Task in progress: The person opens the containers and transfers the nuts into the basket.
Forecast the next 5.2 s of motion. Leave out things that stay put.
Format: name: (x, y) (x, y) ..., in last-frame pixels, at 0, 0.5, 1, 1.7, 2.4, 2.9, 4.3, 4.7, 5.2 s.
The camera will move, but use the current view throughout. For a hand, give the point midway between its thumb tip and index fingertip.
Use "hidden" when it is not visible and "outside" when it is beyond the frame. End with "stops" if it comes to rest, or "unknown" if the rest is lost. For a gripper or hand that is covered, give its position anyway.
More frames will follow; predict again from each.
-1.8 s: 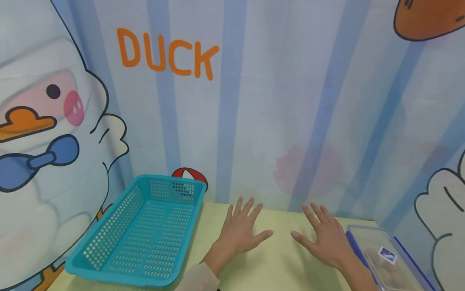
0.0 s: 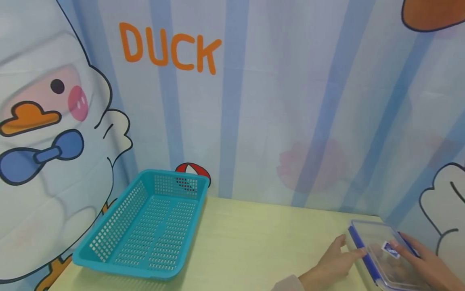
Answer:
clear plastic container with blue latches: (386, 259) (377, 257) (371, 255) (305, 237) (262, 239) stops
clear lid with blue rim and label: (390, 253) (381, 252) (373, 247) (306, 228) (262, 231) stops
right hand: (385, 235) (384, 243) (375, 238) (316, 216) (279, 220) (275, 222) stops

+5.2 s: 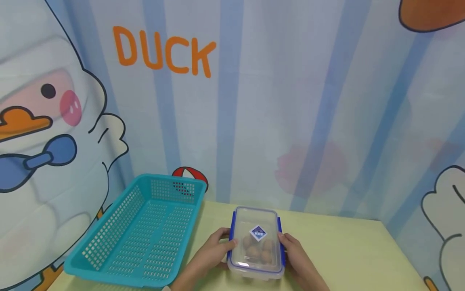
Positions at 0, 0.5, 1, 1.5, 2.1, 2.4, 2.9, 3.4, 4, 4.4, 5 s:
left hand: (235, 227) (235, 228) (234, 227) (234, 227) (237, 223) (240, 224) (235, 222) (232, 217) (237, 225) stops

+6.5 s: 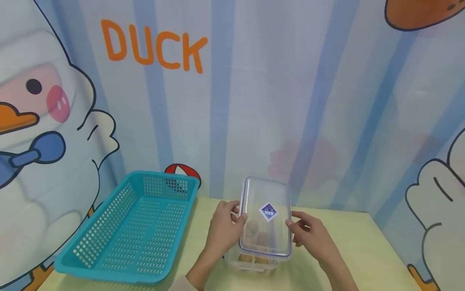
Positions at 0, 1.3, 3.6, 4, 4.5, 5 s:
clear lid with blue rim and label: (267, 217) (307, 204) (329, 254) stops
left hand: (242, 204) (272, 187) (298, 247) (298, 247) unknown
right hand: (283, 211) (322, 195) (341, 249) (342, 248) (341, 249) (337, 236)

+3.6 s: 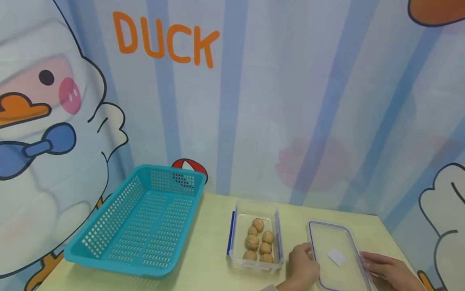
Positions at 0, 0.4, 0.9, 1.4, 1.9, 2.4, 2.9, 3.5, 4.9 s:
right hand: (350, 252) (350, 251) (349, 251) (345, 238) (312, 222) (280, 223) (274, 226) stops

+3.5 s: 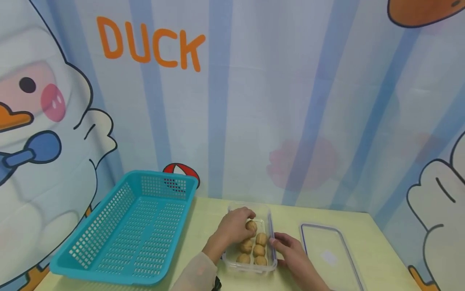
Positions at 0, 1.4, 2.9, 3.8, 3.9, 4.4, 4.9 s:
walnut: (251, 226) (252, 231) (254, 222) (224, 219) (213, 214) (174, 206) (165, 215)
left hand: (253, 218) (252, 222) (255, 214) (228, 213) (218, 208) (181, 198) (172, 209)

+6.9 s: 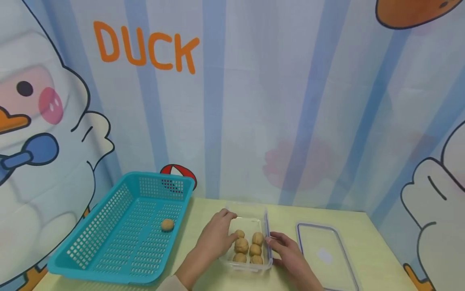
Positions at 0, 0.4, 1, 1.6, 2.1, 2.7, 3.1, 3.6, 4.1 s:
walnut: (240, 234) (240, 234) (241, 235) (241, 236) (241, 238) (242, 237) (243, 233) (247, 239) (212, 221)
left hand: (237, 221) (241, 221) (243, 229) (243, 229) (241, 230) (244, 230) (247, 227) (248, 232) (219, 217)

